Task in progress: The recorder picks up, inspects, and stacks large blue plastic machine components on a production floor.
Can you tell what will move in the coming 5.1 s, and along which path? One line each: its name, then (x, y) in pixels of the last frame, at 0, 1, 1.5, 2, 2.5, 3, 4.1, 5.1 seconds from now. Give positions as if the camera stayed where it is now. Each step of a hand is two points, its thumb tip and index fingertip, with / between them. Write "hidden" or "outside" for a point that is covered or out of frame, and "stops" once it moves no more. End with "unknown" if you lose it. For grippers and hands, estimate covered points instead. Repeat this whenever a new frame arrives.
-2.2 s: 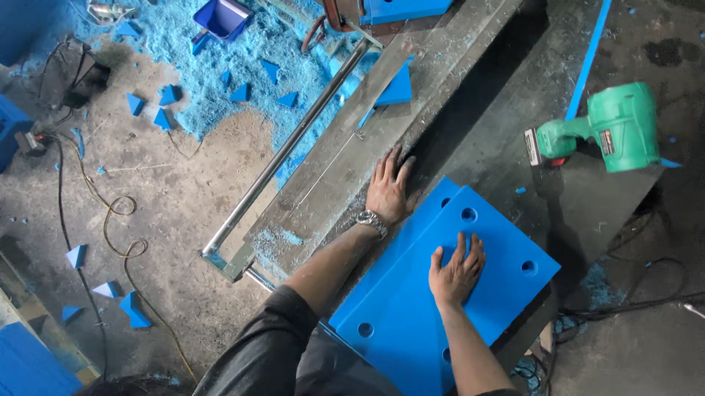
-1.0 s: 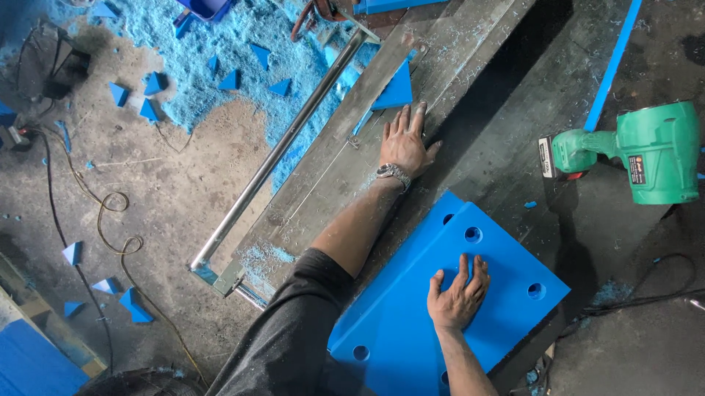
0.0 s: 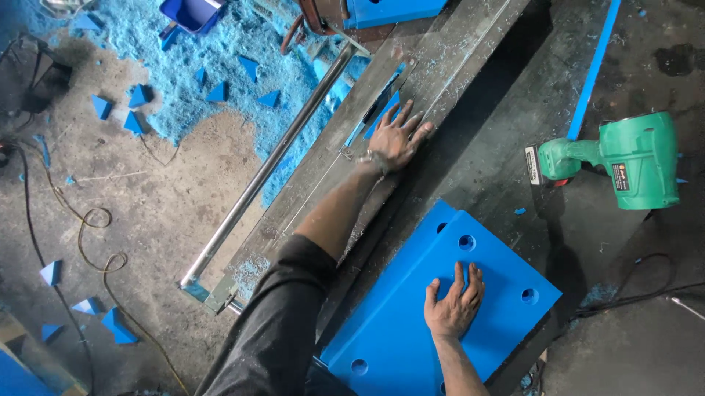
blue triangular plastic offcut: (384, 113) (244, 275) (194, 164) (144, 108) (144, 108) hidden hidden hidden
left hand: (426, 132)/(420, 118) (226, 278)/(224, 256) (164, 177)/(161, 162) (147, 187)/(153, 189) (173, 137)/(175, 139) outside/(267, 6) (281, 49)/outside (223, 120)/(250, 79)
right hand: (436, 279)/(458, 264) (406, 312)/(432, 303) (412, 322)/(413, 335) (250, 219)/(255, 215) (197, 163)/(216, 174) (304, 116)/(308, 122) (294, 161)/(292, 166) (329, 227)/(323, 224)

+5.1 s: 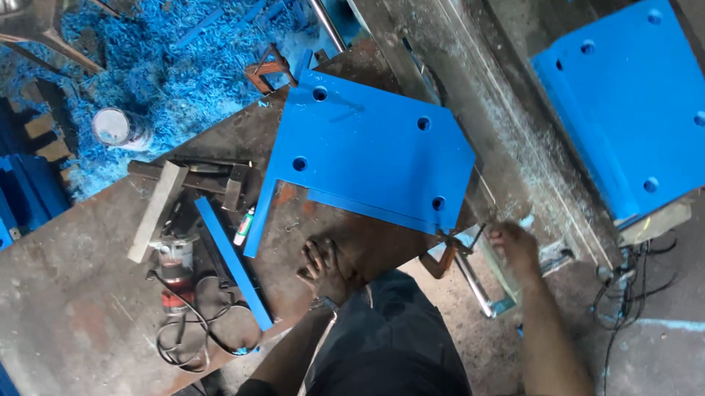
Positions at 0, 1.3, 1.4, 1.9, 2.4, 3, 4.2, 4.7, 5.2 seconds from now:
blue plastic plate with cut corner: (372, 148) (400, 188) (401, 187) (431, 161) (441, 162) (703, 219) outside outside outside
left hand: (355, 281)/(329, 244) (359, 117)/(361, 116) (361, 116)/(363, 116) (377, 115)/(390, 79) (358, 114)/(371, 88) (528, 51)/(510, 58) outside outside outside
right hand: (502, 230)/(494, 233) (459, 162)/(483, 156) (461, 164)/(483, 159) (500, 166)/(528, 145) (514, 212)/(526, 204) outside outside outside outside

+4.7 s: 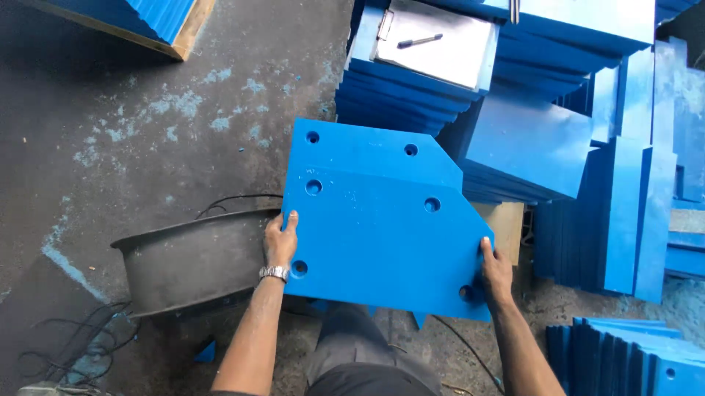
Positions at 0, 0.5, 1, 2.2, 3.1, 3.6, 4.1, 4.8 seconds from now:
blue plastic plate with cut corner: (386, 242) (371, 141) (372, 137) (403, 162) (403, 162) hidden hidden hidden
left hand: (295, 208)/(285, 213) (302, 155)/(279, 146) (306, 156)/(283, 164) (321, 384)/(325, 392) outside outside outside outside
right hand: (485, 238)/(483, 250) (443, 167)/(463, 169) (444, 165)/(457, 171) (467, 333)/(466, 340) (358, 330)/(364, 326) (230, 384)/(237, 374) outside outside

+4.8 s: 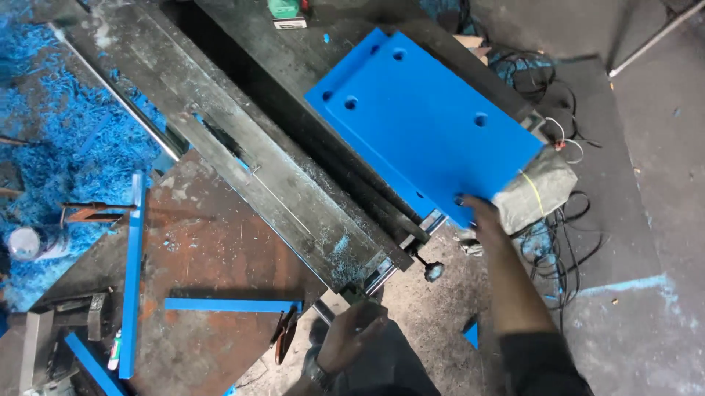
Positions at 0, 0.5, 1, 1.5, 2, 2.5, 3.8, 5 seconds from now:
rectangular blue plastic plate with four holes: (432, 126) (501, 196) (492, 190) (322, 166) (296, 200) (310, 199) (315, 191) (288, 204)
left hand: (381, 319)/(381, 309) (389, 136)/(370, 137) (365, 107)/(351, 134) (108, 205)/(133, 224) (120, 243)/(140, 254) (148, 227)/(164, 243) (188, 248)/(163, 218) (140, 262)/(148, 257)
right hand: (462, 198)/(460, 196) (565, 253)/(574, 258) (553, 285)/(556, 272) (351, 158)/(372, 161) (291, 173)/(316, 188) (303, 187)/(328, 204) (307, 200)/(333, 209) (299, 248)/(315, 242)

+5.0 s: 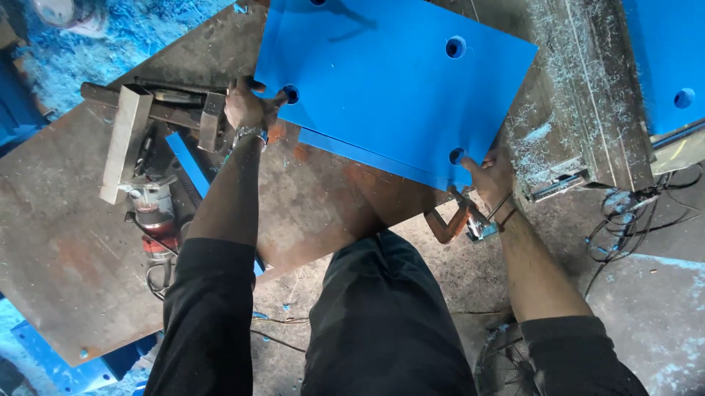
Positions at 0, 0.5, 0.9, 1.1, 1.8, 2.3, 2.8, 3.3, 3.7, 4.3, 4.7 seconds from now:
rectangular blue plastic plate with four holes: (394, 77) (398, 71) (413, 67) (422, 70) (408, 67) (412, 62) (412, 78) (398, 83) (386, 87) stops
left hand: (251, 96)/(263, 93) (287, 91)/(260, 83) (297, 88)/(269, 75) (302, 85)/(278, 74) (300, 86)/(275, 76) (304, 87)/(271, 68) (329, 28)/outside unknown
right hand: (461, 160)/(483, 161) (465, 161)/(486, 163) (491, 164)/(505, 157) (502, 166)/(510, 169) (486, 164)/(484, 166) (491, 165)/(498, 160) (467, 186)/(486, 168) (528, 260)/(524, 268) (418, 205)/(428, 181) (422, 195)/(436, 169) (421, 194)/(436, 167)

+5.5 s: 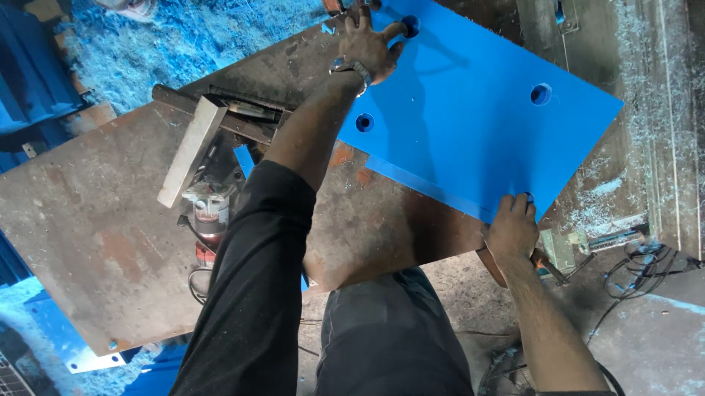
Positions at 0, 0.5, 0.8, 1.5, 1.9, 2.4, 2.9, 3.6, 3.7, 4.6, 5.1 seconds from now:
rectangular blue plastic plate with four holes: (476, 110) (477, 87) (456, 79) (463, 78) (443, 58) (450, 51) (455, 59) (451, 67) (454, 69) (469, 149) (469, 149)
left hand: (399, 40)/(403, 23) (346, 77)/(340, 75) (334, 103)/(329, 93) (289, 92)/(281, 74) outside outside (384, 80)/(367, 40) (367, 116)/(360, 82) (369, 127)/(361, 87) (394, 197)/(379, 163) (629, 345)/(626, 325)
right hand: (485, 225)/(510, 203) (492, 215)/(519, 196) (498, 198)/(513, 193) (476, 209)/(502, 194) (476, 214)/(501, 197) (479, 207)/(500, 188) (483, 211)/(501, 195) (487, 184)/(499, 181) (492, 184)/(501, 179) (443, 285)/(458, 266) (537, 337)/(537, 329)

